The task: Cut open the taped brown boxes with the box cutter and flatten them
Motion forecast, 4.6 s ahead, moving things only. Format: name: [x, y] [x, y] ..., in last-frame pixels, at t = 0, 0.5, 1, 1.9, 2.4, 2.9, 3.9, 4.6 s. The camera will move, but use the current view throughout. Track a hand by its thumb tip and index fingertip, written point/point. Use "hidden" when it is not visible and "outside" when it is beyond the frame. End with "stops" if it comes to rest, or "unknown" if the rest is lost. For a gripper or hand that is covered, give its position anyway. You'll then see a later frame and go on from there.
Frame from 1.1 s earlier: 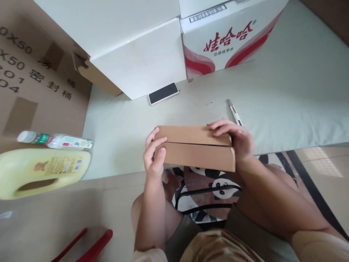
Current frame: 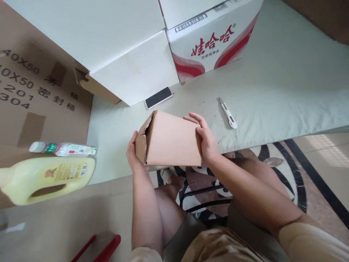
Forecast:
small brown cardboard box: [170, 140] [152, 120] [167, 117] [173, 121] [167, 132] [168, 136] stops
white box cutter: [228, 114] [228, 114] [228, 114] [228, 114] [228, 114] [228, 114] [183, 134] [186, 145]
right hand: [195, 127]/[188, 116] [180, 146]/[184, 117] [183, 136]/[176, 123] [189, 137]/[183, 131] [190, 146]/[181, 140] [226, 122]/[232, 107] [179, 138]/[175, 134] [181, 149]/[182, 149]

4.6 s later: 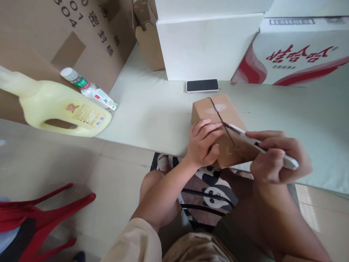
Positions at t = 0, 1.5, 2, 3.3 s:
small brown cardboard box: [224, 130] [232, 133] [226, 133] [225, 117]
white box cutter: [261, 146] hidden [259, 126] [268, 116]
left hand: [219, 146]/[226, 133] [217, 144]/[222, 133] [208, 144]/[217, 132] [188, 121]/[185, 112]

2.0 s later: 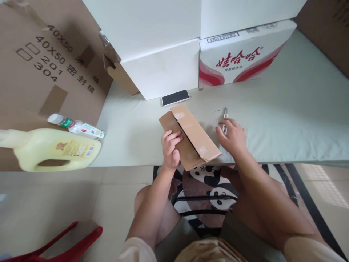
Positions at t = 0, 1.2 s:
small brown cardboard box: [190, 137] [192, 122]
white box cutter: [225, 122] [224, 113]
left hand: [176, 150]/[184, 138] [162, 134]/[161, 126]

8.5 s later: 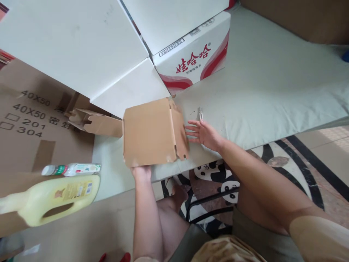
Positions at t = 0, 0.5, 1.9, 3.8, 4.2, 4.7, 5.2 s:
small brown cardboard box: [154, 132] [174, 130] [231, 30] stops
small brown cardboard box: [101, 124] [101, 124] [101, 124] [169, 136] [169, 136] [179, 139] [172, 131]
white box cutter: [201, 116] [201, 116] [201, 116] [189, 139] [202, 128] [214, 119] [211, 115]
left hand: [133, 151]/[134, 144] [156, 161]/[158, 153] [141, 157]/[145, 156] [123, 183]/[122, 161] [137, 159]/[140, 147] [150, 151]/[141, 138] [137, 150]/[140, 143]
right hand: [197, 119]/[188, 123] [193, 127]/[193, 127] [238, 72]/[237, 82] [169, 150]/[168, 139] [183, 131]/[186, 137] [199, 123]/[192, 123] [196, 120]/[192, 117]

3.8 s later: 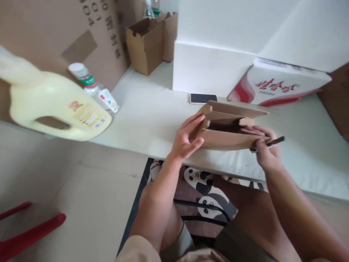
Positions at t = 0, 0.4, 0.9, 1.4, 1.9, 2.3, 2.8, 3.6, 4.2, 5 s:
small brown cardboard box: [230, 128] [218, 127] [225, 136] [216, 125] [215, 124] [220, 134] [211, 138] [212, 138] [210, 135] [212, 138]
white box cutter: [269, 143] [275, 140] [298, 141] [277, 136] [281, 146] [266, 145] [265, 138] [305, 156] [269, 162] outside
left hand: [204, 141]/[207, 119] [212, 128]/[207, 119] [224, 130]/[216, 112] [202, 119]/[200, 115] [206, 135]/[203, 137] [214, 129]/[208, 121] [220, 140]/[220, 132] [222, 140]/[226, 132] [222, 140]/[225, 133] [220, 140]/[223, 132]
right hand: [256, 140]/[250, 130] [270, 133]/[262, 139] [298, 136]/[283, 132] [271, 132]/[262, 127] [276, 145]/[261, 132] [262, 142]/[249, 139] [266, 136]/[265, 137] [292, 147]/[268, 137] [255, 152]/[242, 145] outside/[275, 168]

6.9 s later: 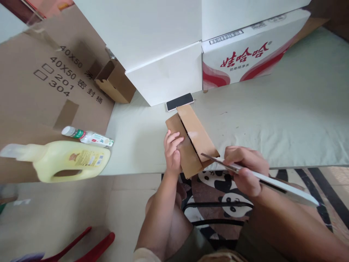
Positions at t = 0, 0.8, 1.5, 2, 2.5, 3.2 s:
small brown cardboard box: [192, 141] [191, 142] [184, 140] [190, 132] [197, 126] [196, 126]
white box cutter: [264, 180] [219, 133] [229, 128] stops
left hand: [176, 151]/[185, 139] [172, 150]/[182, 139] [163, 145]/[167, 138] [160, 139]/[165, 137] [171, 139]/[169, 139] [171, 140]/[169, 136]
right hand: [240, 168]/[228, 171] [225, 138]/[215, 129] [214, 139]/[215, 148] [219, 138]/[216, 141] [216, 144]/[224, 120] [216, 143]/[222, 123]

